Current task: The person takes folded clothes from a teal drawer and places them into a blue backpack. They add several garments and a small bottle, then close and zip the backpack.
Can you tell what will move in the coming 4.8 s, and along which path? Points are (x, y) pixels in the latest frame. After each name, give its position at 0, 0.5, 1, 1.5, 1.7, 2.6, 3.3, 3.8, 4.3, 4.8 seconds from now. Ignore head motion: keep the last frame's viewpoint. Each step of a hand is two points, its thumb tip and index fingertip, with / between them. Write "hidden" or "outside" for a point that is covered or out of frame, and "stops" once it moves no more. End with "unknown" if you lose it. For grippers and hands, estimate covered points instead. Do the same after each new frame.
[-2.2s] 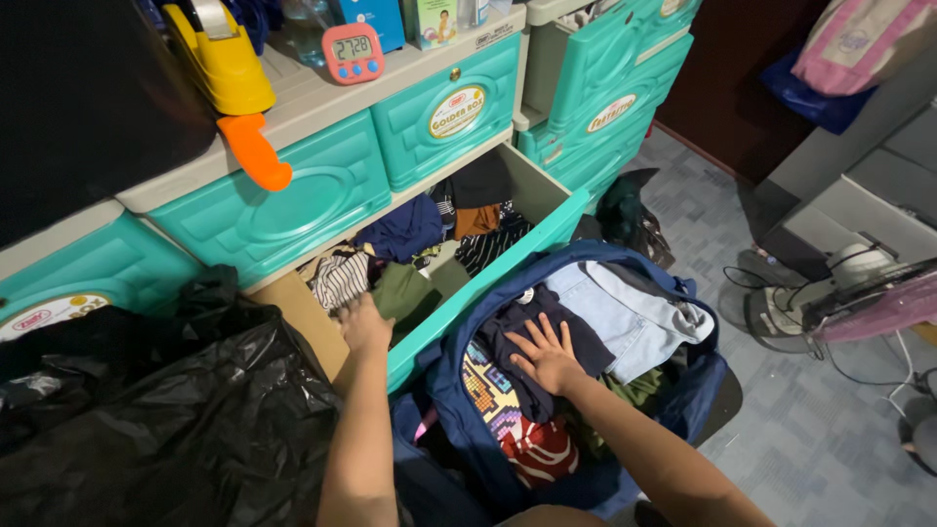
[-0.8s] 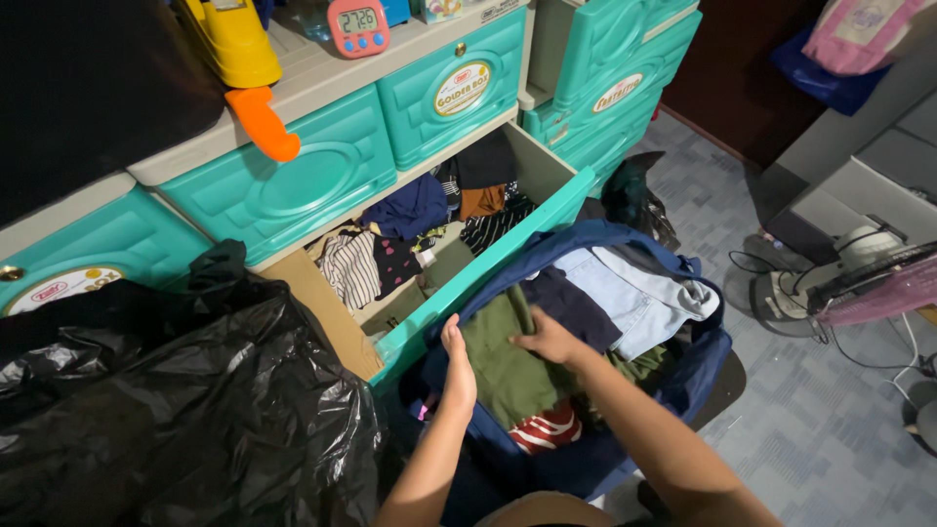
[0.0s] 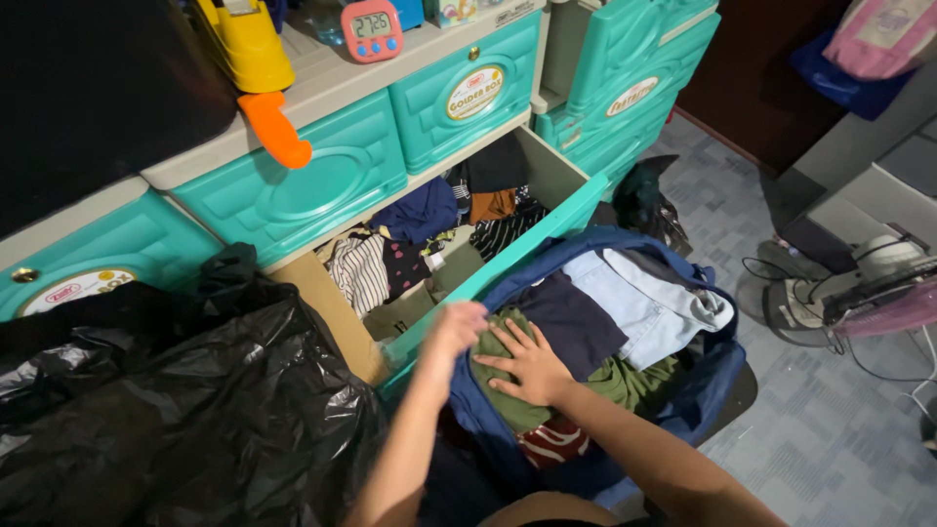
white striped garment: (359, 271) (359, 260) (364, 258) (585, 314) (615, 342) (621, 365) (619, 362) (647, 369) (626, 369) (629, 367)
left hand: (454, 314)/(469, 308) (355, 280)/(386, 275) (362, 261)/(376, 257) (580, 363)/(584, 338) (603, 381)/(609, 362) (622, 405)/(605, 418) (627, 411)/(612, 406) (592, 363)/(589, 336) (562, 364)/(558, 327) (423, 264)/(421, 258)
right hand: (494, 385)/(481, 360) (503, 374)/(488, 352) (503, 374)/(488, 352) (609, 321)/(580, 316) (669, 324)/(627, 319) (645, 349)/(653, 331) (648, 350)/(655, 346) (603, 364)/(610, 328) (597, 348)/(594, 330) (526, 330)/(529, 299)

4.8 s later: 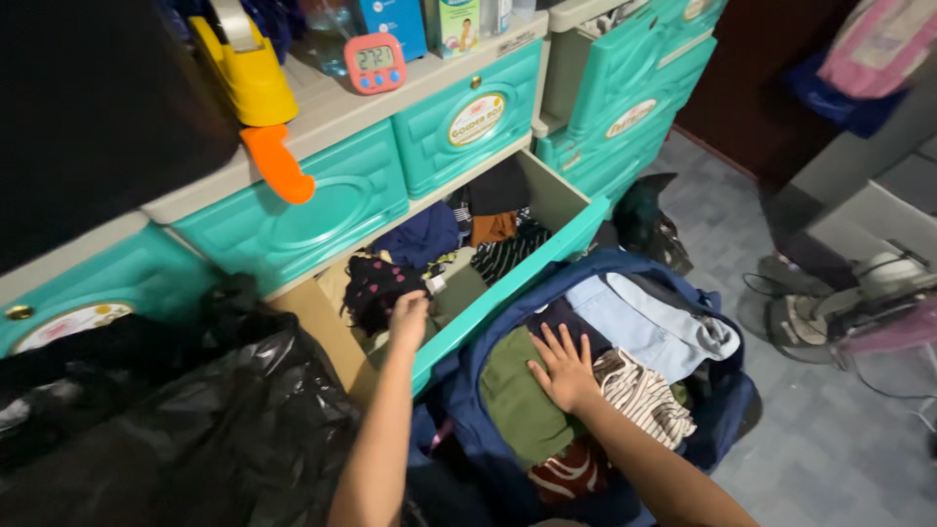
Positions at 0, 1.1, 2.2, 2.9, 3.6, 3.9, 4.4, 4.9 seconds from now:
navy blue garment: (419, 236) (427, 231) (524, 370) (564, 465) (545, 514) (561, 526) (554, 512) (554, 512)
left hand: (426, 295)/(424, 288) (420, 221)/(432, 224) (522, 389)/(511, 386) outside/(561, 518) (514, 507)/(501, 496) (512, 462)/(497, 459) (507, 446)/(495, 444) (433, 311)/(428, 305)
right hand: (530, 366)/(533, 334) (535, 363)/(536, 336) (593, 364)/(570, 363) (591, 450)/(574, 428) (550, 506)/(545, 473) (540, 509)/(542, 477) (510, 449)/(507, 408) (514, 431)/(503, 396)

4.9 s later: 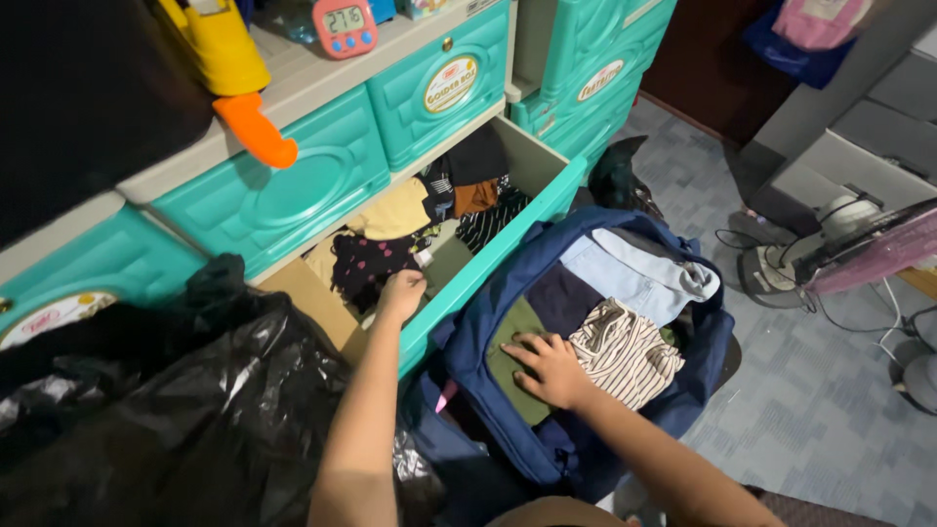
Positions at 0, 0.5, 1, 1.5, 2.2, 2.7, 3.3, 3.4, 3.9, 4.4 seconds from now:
black garment with pink hearts: (367, 266) (376, 264) (398, 245) (541, 360) (546, 349) (540, 350) (538, 342) (537, 342) (533, 346) (552, 338)
left hand: (426, 279)/(420, 274) (400, 286)/(387, 256) (370, 252)/(378, 237) (475, 328)/(523, 318) (454, 322)/(481, 327) (506, 366)/(505, 343) (501, 391)/(467, 322) (500, 401)/(475, 326) (467, 371)/(457, 333) (485, 363)/(479, 343)
right hand: (521, 380)/(506, 349) (523, 378)/(509, 345) (519, 380)/(505, 347) (565, 337)/(546, 342) (560, 333)/(545, 322) (546, 325)/(547, 290) (514, 349)/(507, 320) (501, 371)/(493, 332) (516, 377)/(496, 359) (504, 372)/(489, 351)

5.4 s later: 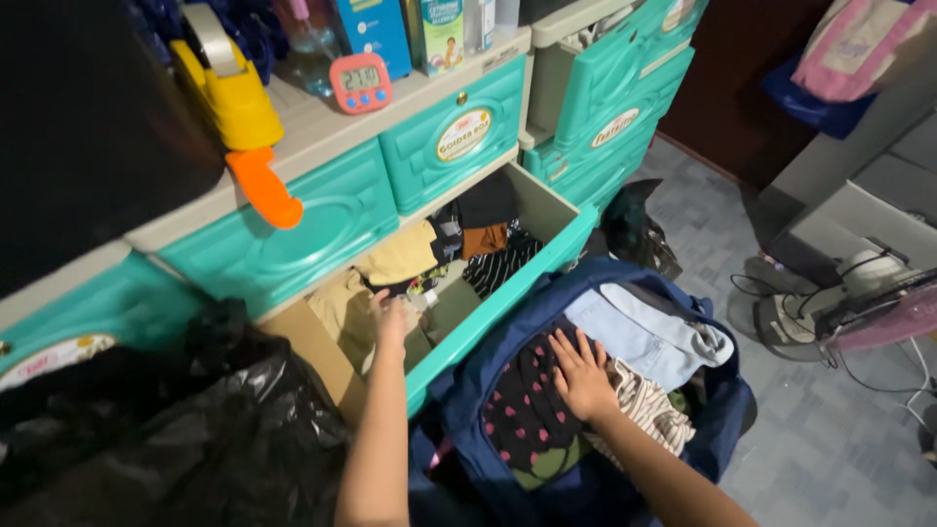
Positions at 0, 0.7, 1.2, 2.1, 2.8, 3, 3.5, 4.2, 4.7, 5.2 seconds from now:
yellow garment with red trim: (397, 253) (410, 244) (467, 280) (612, 416) (638, 390) (665, 379) (647, 335) (584, 394) (587, 387) (587, 339)
left hand: (399, 297)/(387, 288) (376, 262)/(391, 252) (405, 280)/(450, 258) (552, 389)/(556, 390) (611, 379)/(593, 362) (627, 366)/(614, 341) (610, 339)/(594, 308) (571, 381)/(545, 349) (555, 360)/(541, 340) (525, 322)/(521, 313)
right hand: (557, 371)/(554, 337) (557, 367)/(554, 334) (557, 373)/(554, 340) (637, 387)/(606, 387) (660, 378)/(678, 347) (697, 360)/(722, 333) (665, 354)/(693, 319) (600, 385)/(620, 363) (617, 395)/(620, 357) (617, 318)/(614, 291)

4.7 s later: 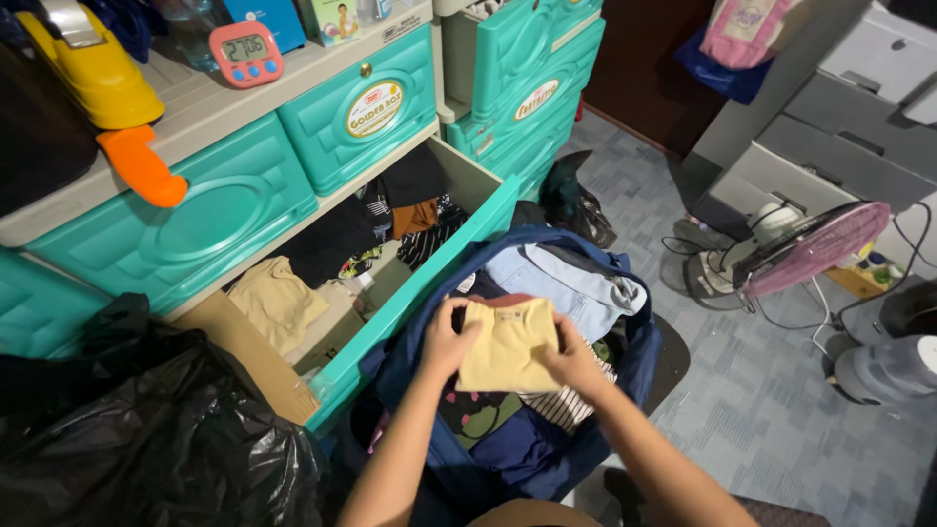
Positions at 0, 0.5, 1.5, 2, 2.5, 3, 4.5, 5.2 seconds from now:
yellow garment with red trim: (508, 346) (506, 300) (509, 293) (501, 291) (491, 285) stops
beige garment: (277, 303) (277, 303) (277, 303) (277, 303) (268, 292) (265, 289) (520, 344) (509, 358)
left hand: (478, 324)/(464, 306) (445, 289)/(442, 282) (465, 344)/(453, 314) (385, 314)/(415, 299) (279, 309)/(289, 298) (273, 287)/(283, 285) (464, 346)/(467, 344) (490, 338)/(492, 323)
right hand: (536, 350)/(539, 314) (535, 278)/(529, 251) (482, 302)/(480, 274) (478, 314)/(474, 279) (481, 358)/(477, 319) (485, 362)/(483, 323) (586, 310)/(556, 315) (576, 305)/(522, 309)

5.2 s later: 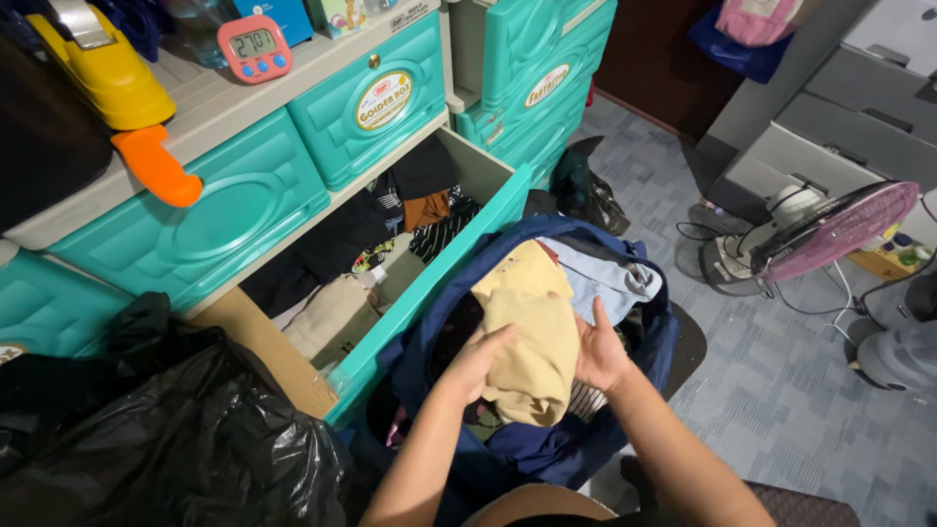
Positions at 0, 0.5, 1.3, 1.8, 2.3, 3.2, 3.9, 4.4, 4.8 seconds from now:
beige garment: (530, 351) (537, 360) (575, 273) (548, 275) (556, 269) (562, 276) stops
plain black garment: (423, 170) (423, 170) (423, 170) (423, 170) (423, 170) (420, 167) (457, 173) (478, 317) (476, 318)
left hand: (511, 332)/(512, 316) (517, 357)/(513, 331) (513, 294)/(512, 271) (515, 315)/(516, 284) (512, 315)/(509, 281) (405, 185)/(377, 178) (428, 185)/(425, 182) (466, 345)/(459, 333) (474, 353)/(465, 335)
right hand: (597, 297)/(542, 302) (558, 345)/(548, 322) (549, 290)/(551, 261) (525, 234)/(531, 228) (512, 288)/(524, 252) (495, 322)/(483, 290) (497, 317)/(484, 287) (520, 299)/(512, 284) (508, 326)/(503, 310)

